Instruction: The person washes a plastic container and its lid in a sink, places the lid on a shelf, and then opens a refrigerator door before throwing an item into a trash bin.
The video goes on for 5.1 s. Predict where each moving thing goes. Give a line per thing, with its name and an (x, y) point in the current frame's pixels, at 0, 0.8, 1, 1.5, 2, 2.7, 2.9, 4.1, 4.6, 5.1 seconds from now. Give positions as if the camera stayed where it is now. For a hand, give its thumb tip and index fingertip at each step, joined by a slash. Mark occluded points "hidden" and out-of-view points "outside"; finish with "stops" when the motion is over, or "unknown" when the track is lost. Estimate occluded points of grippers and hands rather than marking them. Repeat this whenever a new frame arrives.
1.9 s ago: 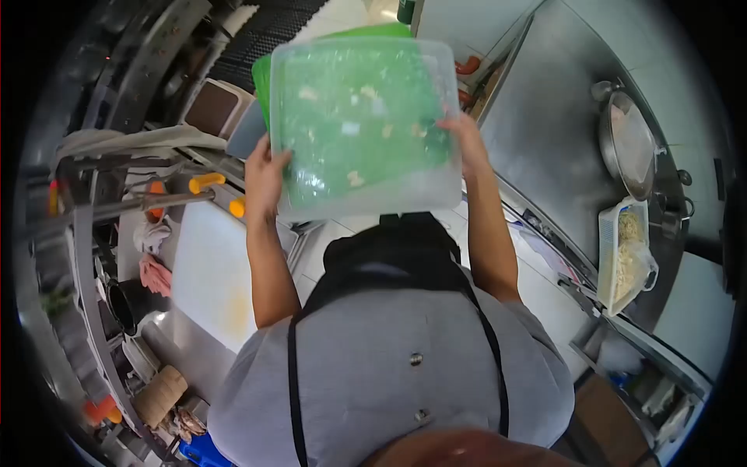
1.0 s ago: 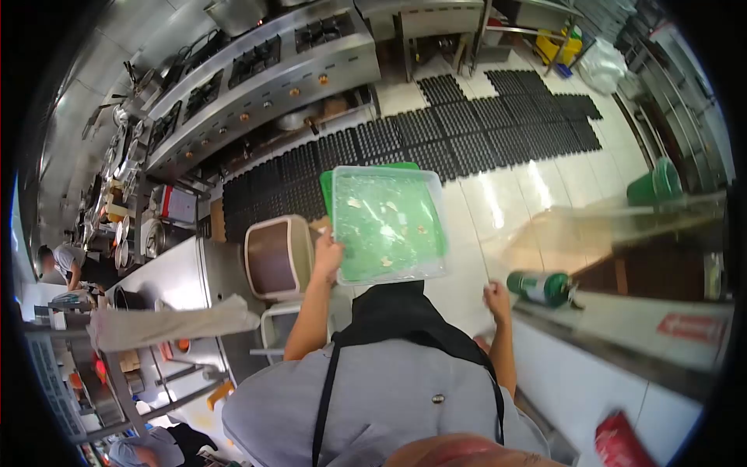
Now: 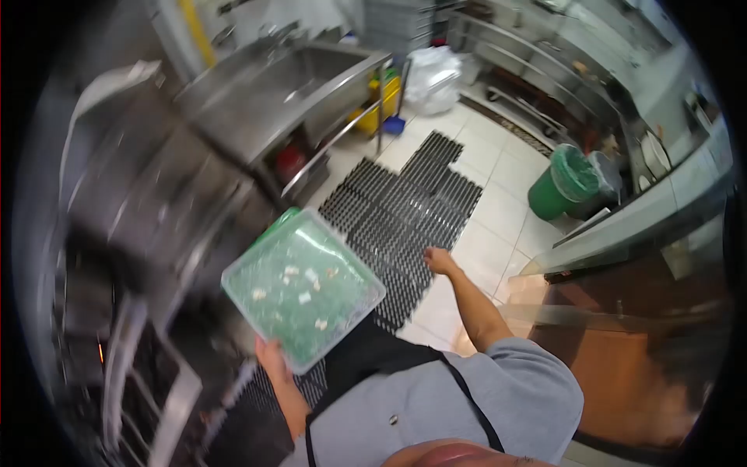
clear plastic container: (303, 288) (302, 299) (274, 327) (263, 317) (276, 252) (269, 222) (270, 210) (286, 201) (279, 218) (264, 248)
green plastic lid: (298, 280) (295, 288) (267, 319) (258, 319) (274, 260) (294, 229) stops
chrome faucet handle: hidden (246, 177) (246, 177) (230, 170) (220, 166) (224, 175) stops
left hand: (279, 342)/(267, 319) (290, 343)/(282, 330) (284, 358)/(271, 349) (285, 353)/(268, 352) (286, 287)/(269, 287) (267, 247)/(259, 247) (270, 243)/(262, 242) (244, 209)/(247, 209) (266, 250)/(271, 251) (253, 272)/(257, 273)
right hand: (426, 260)/(428, 258) (440, 319)/(444, 317) (406, 239)/(408, 233) (248, 180)/(242, 168) (229, 172)/(220, 164) (241, 196)/(240, 191) (232, 208)/(231, 211) (302, 174)/(295, 170) (281, 169)/(280, 167) (249, 127)/(247, 117)

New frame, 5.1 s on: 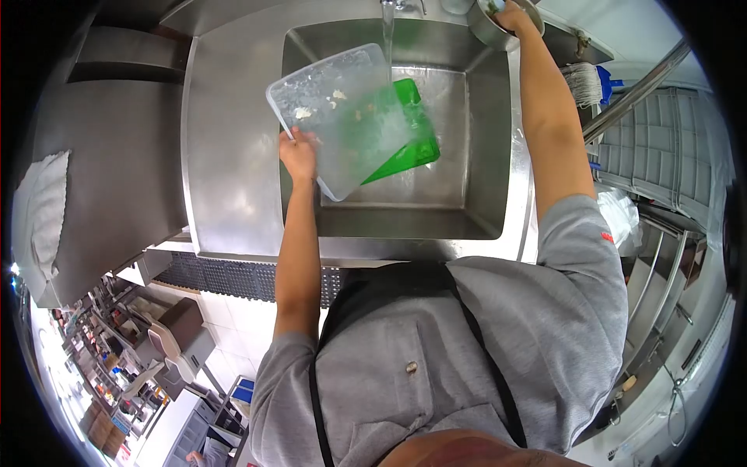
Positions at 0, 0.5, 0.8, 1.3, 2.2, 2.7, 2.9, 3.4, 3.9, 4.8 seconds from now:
clear plastic container: (338, 120) (371, 120) (363, 120) (369, 130) (398, 132) (397, 134) (393, 133) (362, 112) (358, 102) (391, 129)
light blue sponge: (498, 6) (392, 91) (400, 111) (399, 96) (360, 115) (362, 117) (394, 99) (386, 125) (373, 139) (398, 70)
left hand: (296, 128)/(299, 132) (321, 134)/(328, 135) (320, 140)/(327, 140) (328, 144)/(333, 144) (354, 126)/(355, 131) (355, 119)/(358, 130) (349, 120)/(355, 132) (325, 114)/(329, 124) (318, 119)/(322, 123) (346, 126)/(354, 135)
right hand: (495, 9)/(506, 2) (394, 105)/(400, 81) (398, 127)/(401, 109) (394, 112)/(395, 97) (371, 122)/(368, 107) (374, 127)/(369, 110) (383, 114)/(383, 98) (381, 140)/(387, 127) (371, 141)/(376, 142) (387, 79)/(392, 71)

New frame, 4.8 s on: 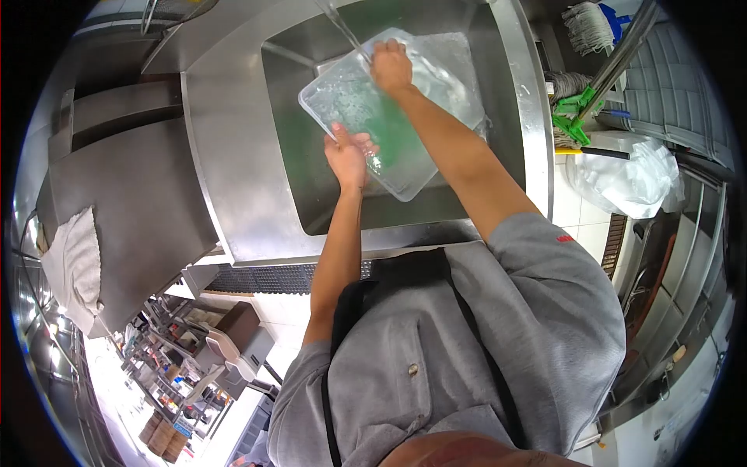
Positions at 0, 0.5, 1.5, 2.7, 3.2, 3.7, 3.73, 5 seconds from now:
clear plastic container: (383, 114) (390, 121) (375, 106) (332, 109) (371, 119) (356, 120) (359, 120) (365, 84)
light blue sponge: (378, 51) (337, 99) (315, 99) (389, 78) (349, 124) (385, 98) (378, 93) (388, 127)
left hand: (334, 123)/(348, 129) (349, 119)/(354, 132) (333, 122)/(329, 129) (289, 131)/(293, 133) (328, 131)/(326, 131) (322, 136)/(322, 134) (325, 136)/(324, 134) (367, 92)/(363, 86)
right hand: (373, 63)/(375, 53) (351, 96)/(346, 84) (316, 99)/(309, 99) (396, 93)/(397, 90) (370, 131)/(365, 108) (382, 121)/(378, 94) (380, 123)/(376, 95) (380, 143)/(389, 108)

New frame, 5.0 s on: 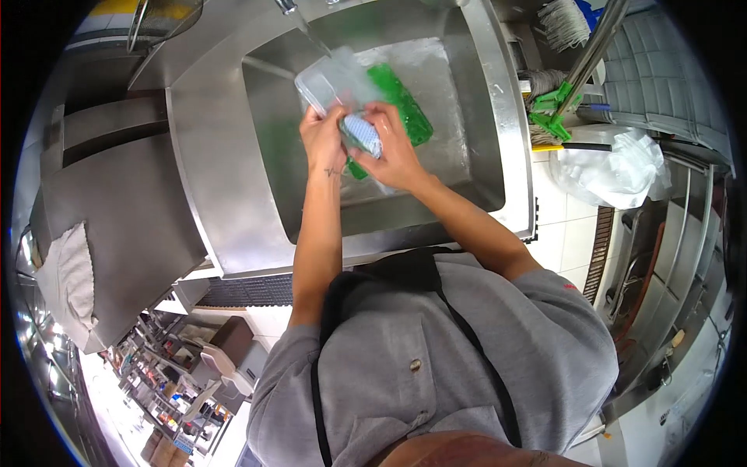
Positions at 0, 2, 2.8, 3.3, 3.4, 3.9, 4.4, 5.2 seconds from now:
clear plastic container: (338, 93) (338, 106) (349, 81) (352, 99) (357, 95) (362, 82) (368, 79) (370, 85)
light blue sponge: (363, 134) hidden outside stops
left hand: (341, 101)/(337, 95) (275, 146)/(274, 128) (307, 86)/(306, 91) (292, 122)/(299, 103) (292, 121)/(300, 101) (299, 109)/(305, 92) (297, 95)/(312, 84) (321, 108)/(327, 106)
right hand: (355, 150)/(362, 116) outside (352, 85)/(360, 68) (360, 74)/(358, 59) (353, 72)/(347, 52) (335, 124)/(319, 105) (337, 95)/(326, 72) (438, 68)/(433, 63)

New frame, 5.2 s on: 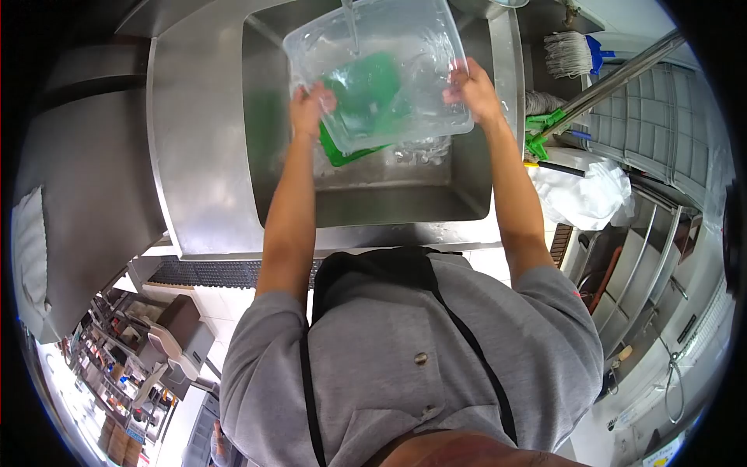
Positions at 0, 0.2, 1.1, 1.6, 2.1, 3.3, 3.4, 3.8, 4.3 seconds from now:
clear plastic container: (379, 72) (401, 82) (350, 82) (366, 100) (233, 134) (200, 214) stops
green plastic lid: (360, 111) (360, 111) (360, 111) (360, 111) (360, 111) (337, 89) (345, 92) (363, 92) (372, 88)
left hand: (319, 86)/(324, 85) (350, 127)/(353, 127) (296, 121)/(282, 124) (312, 93)/(315, 90) (222, 194)/(206, 179) (323, 98)/(319, 93) (328, 92)/(325, 86) (306, 101)/(320, 99) (307, 96)/(329, 89)
right hand: (455, 73)/(449, 66) (463, 85)/(458, 76) (407, 81)/(403, 70) (419, 128)/(407, 111) (416, 130)/(427, 114) (358, 131)/(352, 121) (359, 143)/(355, 131) (425, 80)/(435, 62) (353, 89)/(357, 59)

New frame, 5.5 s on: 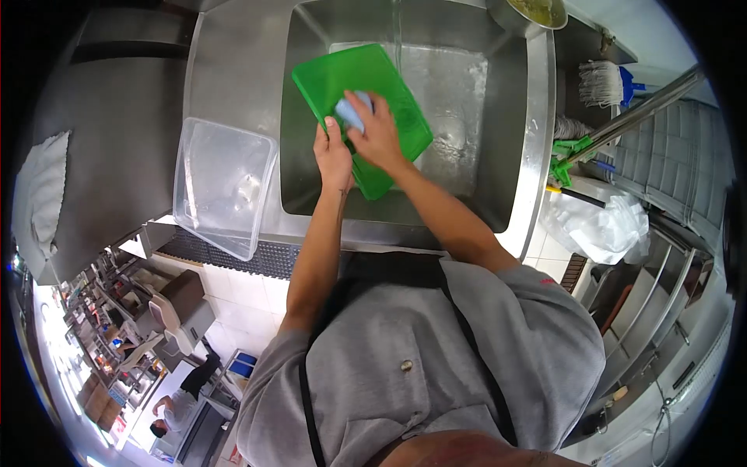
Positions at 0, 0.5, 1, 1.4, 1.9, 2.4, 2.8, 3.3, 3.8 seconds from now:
green plastic lid: (363, 117) (370, 138) (358, 143) (326, 101) (344, 110) (371, 91) (371, 102) (382, 92) (414, 95)
light blue sponge: (353, 110) (353, 74) (358, 68) (346, 126) (423, 108) (455, 77) (487, 47) (534, 8) (534, 8)
left hand: (327, 121)/(335, 109) (340, 141)/(351, 136) (344, 143)/(348, 145) (290, 118)/(307, 109) (301, 115)/(303, 108) (337, 82)/(341, 76) (329, 95)/(339, 91) (326, 93)/(340, 87) (347, 99)/(359, 98)
right hand: (361, 119)/(364, 89) (363, 92)/(365, 67) (355, 83)/(362, 61) (351, 138)/(359, 114) (423, 97)/(424, 102) outside (380, 21)/(378, 22) (377, 16)/(374, 22) (463, 72)/(469, 74)

